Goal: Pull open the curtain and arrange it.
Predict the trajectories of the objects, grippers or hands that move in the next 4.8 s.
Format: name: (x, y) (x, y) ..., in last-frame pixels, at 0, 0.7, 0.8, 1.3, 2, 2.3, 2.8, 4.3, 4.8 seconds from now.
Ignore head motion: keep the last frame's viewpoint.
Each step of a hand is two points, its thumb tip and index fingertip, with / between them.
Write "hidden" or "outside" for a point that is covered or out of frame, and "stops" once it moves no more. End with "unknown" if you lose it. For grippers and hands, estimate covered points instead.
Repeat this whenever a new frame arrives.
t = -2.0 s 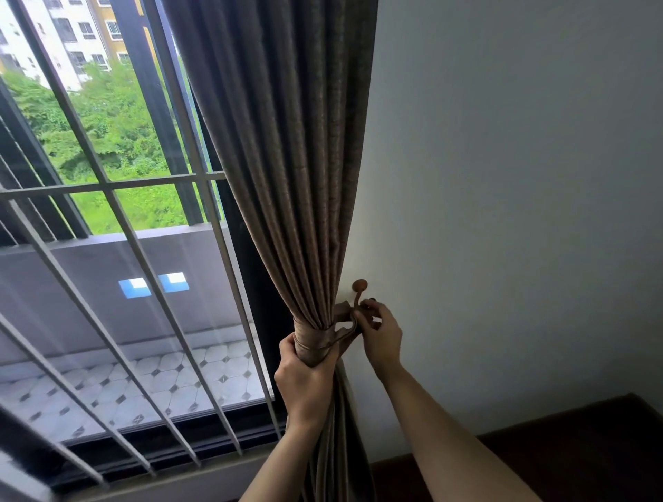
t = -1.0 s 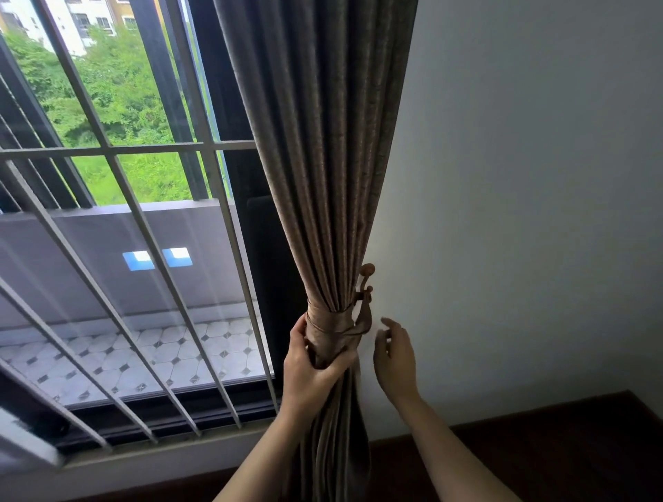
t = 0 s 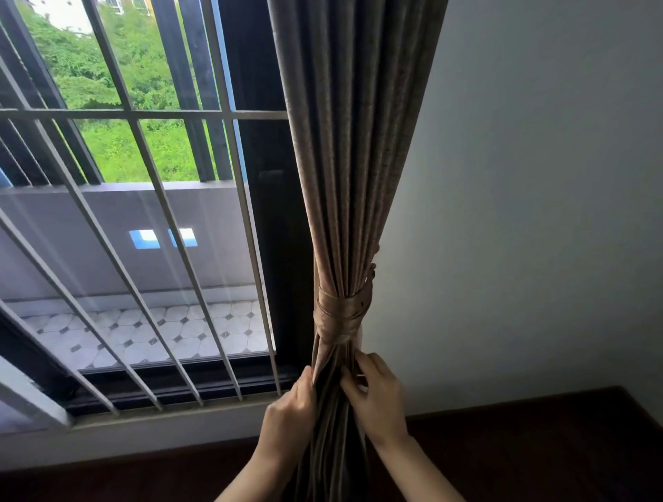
brown pleated curtain: (348, 197) (331, 197) (336, 196) (341, 198) (332, 197) (338, 195) (340, 189) (337, 194) (340, 194)
brown fabric tieback: (340, 313) (340, 313) (340, 313) (340, 313) (340, 313) (340, 313) (340, 313) (322, 303) (326, 307)
left hand: (304, 416)/(307, 379) (305, 369)/(297, 372) (303, 376)/(293, 382) (302, 389)/(306, 356) (305, 355)/(299, 367) (309, 349)/(304, 352) (285, 271)/(317, 253) (305, 301)/(306, 294) (306, 300)/(306, 289)
right hand: (343, 370)/(344, 355) (321, 359)/(347, 319) (328, 356)/(337, 326) (341, 368)/(333, 347) (337, 340)/(340, 341) (352, 330)/(356, 331) (378, 273)/(352, 257) (352, 298)/(352, 279) (341, 314)/(350, 295)

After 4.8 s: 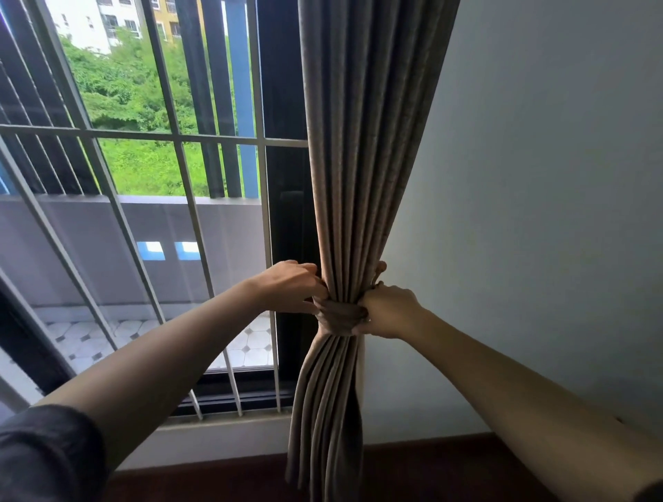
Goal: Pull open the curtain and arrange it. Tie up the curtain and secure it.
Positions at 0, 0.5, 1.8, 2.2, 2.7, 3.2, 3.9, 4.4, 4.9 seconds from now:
brown pleated curtain: (355, 214) (355, 217) (358, 219) (356, 215) (352, 230) hidden hidden hidden hidden
left hand: (319, 310)/(319, 301) (320, 304)/(324, 290) (304, 383)/(302, 386) (305, 371)/(293, 366) (96, 307)/(86, 294) outside outside unknown
right hand: (352, 325)/(360, 308) (369, 319)/(369, 294) (358, 352)/(372, 366) (337, 360)/(354, 373) (117, 300)/(138, 283) outside outside unknown

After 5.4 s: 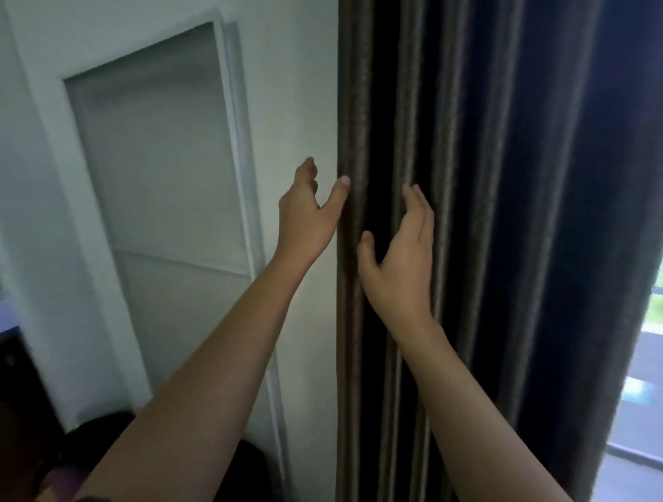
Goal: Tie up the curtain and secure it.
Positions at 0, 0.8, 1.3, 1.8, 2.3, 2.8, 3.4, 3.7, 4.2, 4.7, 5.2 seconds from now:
brown pleated curtain: (487, 248) (483, 290) (488, 310) (494, 319) stops
left hand: (346, 177)/(308, 155) (345, 305)/(357, 280) (364, 314)/(383, 290) (379, 328)/(402, 300) (389, 322)/(404, 295) (377, 320)/(392, 296) (401, 336)/(417, 323) (398, 334)/(396, 324) (387, 332)/(397, 307) (398, 333)/(408, 323) (416, 339)/(410, 311)
right hand: (370, 233)/(406, 187) (373, 381)/(384, 353) (377, 413)/(387, 385) (379, 419)/(385, 384) (386, 390)/(403, 355) (403, 368)/(412, 341) (381, 420)/(381, 394) (380, 404)/(395, 372) (444, 305)/(460, 267) (401, 420)/(405, 384) (379, 423)/(395, 394)

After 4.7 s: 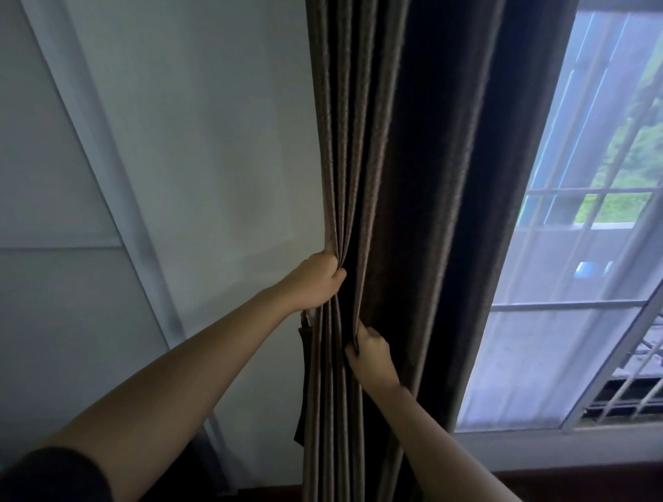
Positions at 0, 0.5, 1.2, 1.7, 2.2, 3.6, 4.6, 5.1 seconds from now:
brown pleated curtain: (406, 238) (405, 239) (401, 235) (402, 243) (404, 239) (378, 223) (379, 220) (383, 225)
left hand: (341, 268)/(344, 257) (359, 268)/(344, 245) (346, 267)/(340, 250) (357, 272)/(360, 261) (371, 268)/(351, 238) (374, 268)/(362, 229) (356, 279)/(357, 249) (374, 286)/(374, 280)
right hand: (351, 344)/(345, 314) (336, 354)/(340, 325) (396, 262)/(402, 244) (362, 350)/(357, 324) (347, 359)/(350, 327) (321, 329)/(345, 305) (364, 334)/(367, 327) (366, 346)/(373, 346)

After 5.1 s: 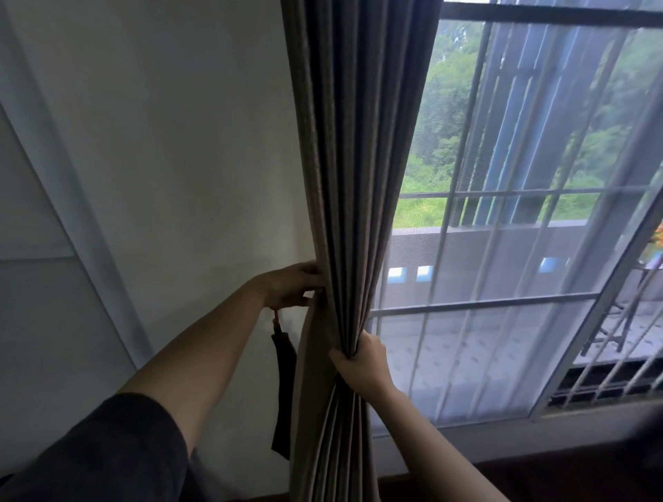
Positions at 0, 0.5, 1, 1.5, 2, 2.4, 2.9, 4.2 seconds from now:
brown pleated curtain: (350, 228) (352, 227) (342, 234) (342, 233) (342, 228) (326, 227) (276, 232) (248, 249)
brown fabric tieback: (284, 393) (284, 393) (284, 393) (284, 393) (284, 393) hidden hidden (285, 366)
left hand: (342, 289)/(343, 283) (338, 278)/(331, 280) (330, 284)/(323, 297) (339, 323)/(341, 303) (363, 308)/(332, 289) (344, 286)/(318, 295) (279, 281)/(257, 297) (264, 291)/(238, 320)
right hand: (336, 350)/(342, 350) (342, 349)/(348, 352) (342, 345)/(341, 326) (331, 351)/(332, 321) (289, 384)/(319, 313) (290, 412)/(312, 336) (316, 365)/(324, 347) (288, 358)/(288, 360)

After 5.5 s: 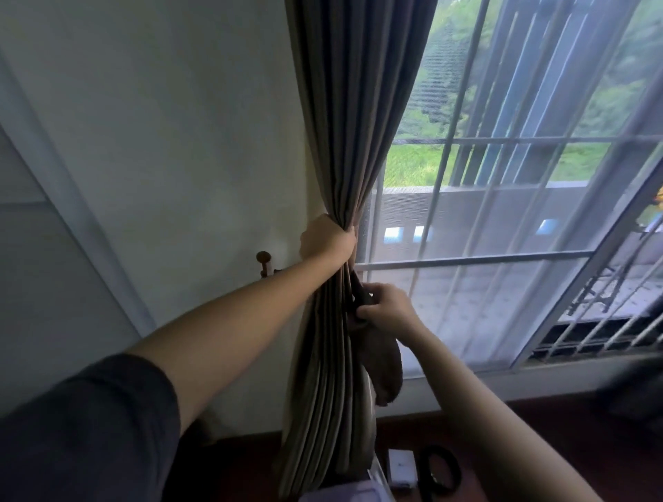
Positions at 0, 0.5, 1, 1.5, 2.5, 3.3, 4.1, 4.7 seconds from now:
brown fabric tieback: (377, 347) (311, 342) (312, 338) (310, 348) (305, 324) (305, 307) (306, 320) (306, 309)
left hand: (353, 222)/(336, 229) (356, 222)/(340, 232) (359, 222)/(344, 236) (362, 231)/(345, 239) (309, 303)/(305, 307) (317, 293)/(313, 274) (311, 300)/(325, 296) (292, 297)/(296, 297)
right hand: (359, 316)/(345, 296) (318, 317)/(323, 297) (316, 296)/(338, 295) (324, 278)/(360, 268) (332, 290)/(340, 302) (337, 288)/(341, 295) (312, 285)/(336, 287) (327, 273)/(344, 286)

